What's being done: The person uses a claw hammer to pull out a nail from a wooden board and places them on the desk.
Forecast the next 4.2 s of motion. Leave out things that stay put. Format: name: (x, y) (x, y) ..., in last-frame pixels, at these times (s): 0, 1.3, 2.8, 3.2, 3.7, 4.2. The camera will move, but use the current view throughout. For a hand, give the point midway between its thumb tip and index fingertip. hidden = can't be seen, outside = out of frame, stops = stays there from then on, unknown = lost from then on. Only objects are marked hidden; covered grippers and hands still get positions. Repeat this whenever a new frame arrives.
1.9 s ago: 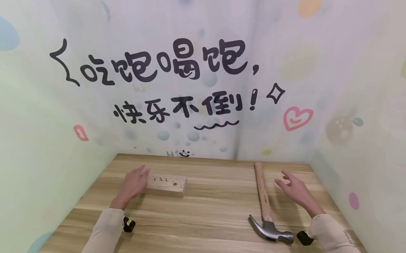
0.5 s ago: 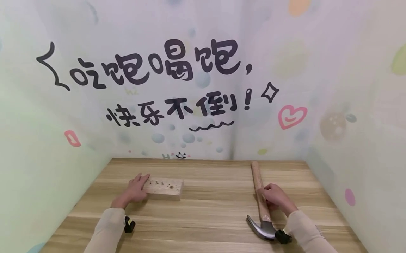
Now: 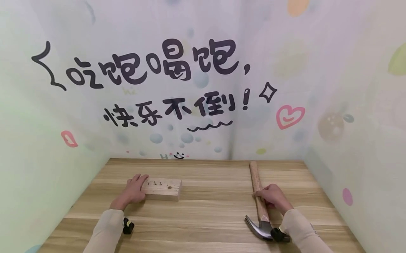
claw hammer with wooden handle: (261, 205) (264, 200) (266, 201) (269, 201) (268, 196) (247, 185)
wooden board: (160, 188) (171, 194) (205, 206) (206, 205) (208, 206) (210, 207)
left hand: (145, 186) (156, 188) (188, 192) (189, 182) (193, 180) (198, 180)
right hand: (257, 196) (257, 182) (257, 180) (261, 185) (260, 180) (236, 172)

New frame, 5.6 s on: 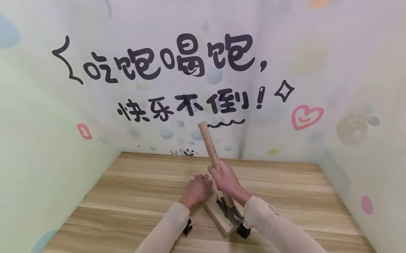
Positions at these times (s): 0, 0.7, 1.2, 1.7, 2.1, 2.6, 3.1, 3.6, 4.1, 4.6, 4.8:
claw hammer with wooden handle: (221, 179) (225, 180) (234, 184) (240, 190) (246, 188) (250, 186) (254, 181) (257, 178) (256, 180) (255, 183) (254, 183)
small metal nail: hidden hidden hidden hidden hidden hidden (229, 199) (227, 196) (223, 200) (209, 185) (204, 184)
left hand: (209, 179) (210, 180) (210, 179) (210, 179) (210, 179) (211, 174) (212, 183) (222, 198) (222, 203) (211, 189) (205, 188)
right hand: (209, 169) (213, 169) (223, 174) (229, 183) (236, 180) (240, 177) (245, 174) (249, 170) (249, 172) stops

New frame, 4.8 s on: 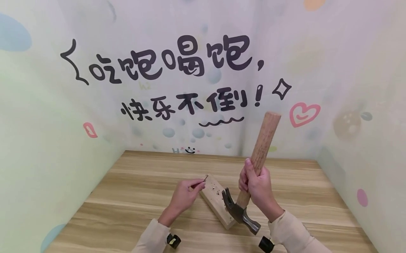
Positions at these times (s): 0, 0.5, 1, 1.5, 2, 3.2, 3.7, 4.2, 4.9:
claw hammer with wooden handle: (252, 176) (249, 177) (247, 178) (245, 179) (245, 180) (225, 175) (219, 173) (217, 171) (233, 176)
small metal nail: (205, 179) (192, 186) (187, 198) (186, 203) (187, 205) hidden hidden hidden hidden
left hand: (205, 182) (193, 189) (186, 203) (184, 208) (184, 209) (206, 176) stops
right hand: (246, 167) (242, 169) (238, 169) (236, 170) (235, 172) (212, 164) (206, 161) (205, 159) (224, 172)

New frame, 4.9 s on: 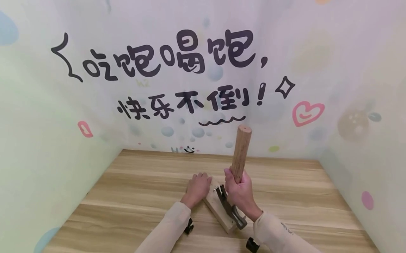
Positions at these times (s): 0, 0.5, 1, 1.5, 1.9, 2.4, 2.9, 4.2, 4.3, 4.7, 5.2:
claw hammer with wooden handle: (235, 179) (239, 182) (242, 181) (247, 177) (252, 174) (256, 174) (254, 179) (247, 185) (247, 185) (247, 184) (243, 184)
small metal nail: hidden hidden hidden (222, 197) (224, 195) (225, 196) (221, 200) (177, 199) (177, 200) (177, 203) (176, 204)
left hand: (208, 178) (208, 178) (208, 177) (205, 178) (209, 183) (220, 192) (224, 205) (178, 203) (178, 204) stops
right hand: (226, 174) (228, 176) (233, 173) (236, 173) (242, 168) (247, 169) (245, 173) (237, 178) (237, 177) (236, 175) (234, 174)

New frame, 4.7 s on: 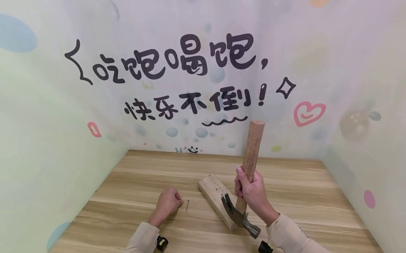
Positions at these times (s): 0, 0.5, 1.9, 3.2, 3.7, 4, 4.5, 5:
claw hammer with wooden handle: (247, 181) (244, 181) (226, 173) (231, 172) (233, 176) (233, 176) (237, 180) (244, 174)
left hand: (181, 202) (181, 203) (211, 179) (211, 181) (212, 180) (212, 180) (211, 180) (210, 174)
right hand: (237, 173) (235, 172) (214, 159) (221, 162) (224, 171) (224, 174) (227, 175) (234, 170)

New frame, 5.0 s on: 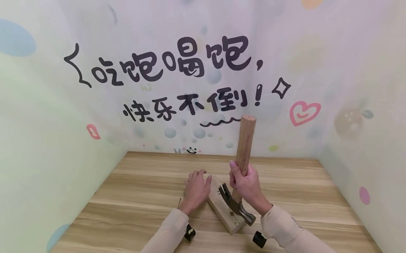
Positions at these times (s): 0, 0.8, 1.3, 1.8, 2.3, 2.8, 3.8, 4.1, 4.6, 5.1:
claw hammer with wooden handle: (240, 173) (250, 165) (248, 168) (246, 172) (250, 175) (259, 178) (274, 184) (275, 185) (277, 187) (281, 189)
small metal nail: (220, 192) (220, 189) (219, 193) (217, 193) (183, 183) (173, 197) (173, 200) (173, 201) stops
left hand: (208, 174) (220, 187) (223, 200) (218, 196) (186, 184) (174, 199) (172, 201) (172, 200) (188, 183) (207, 177)
right hand: (231, 168) (239, 162) (239, 165) (236, 169) (241, 171) (250, 174) (265, 177) (266, 179) (269, 179) (274, 178)

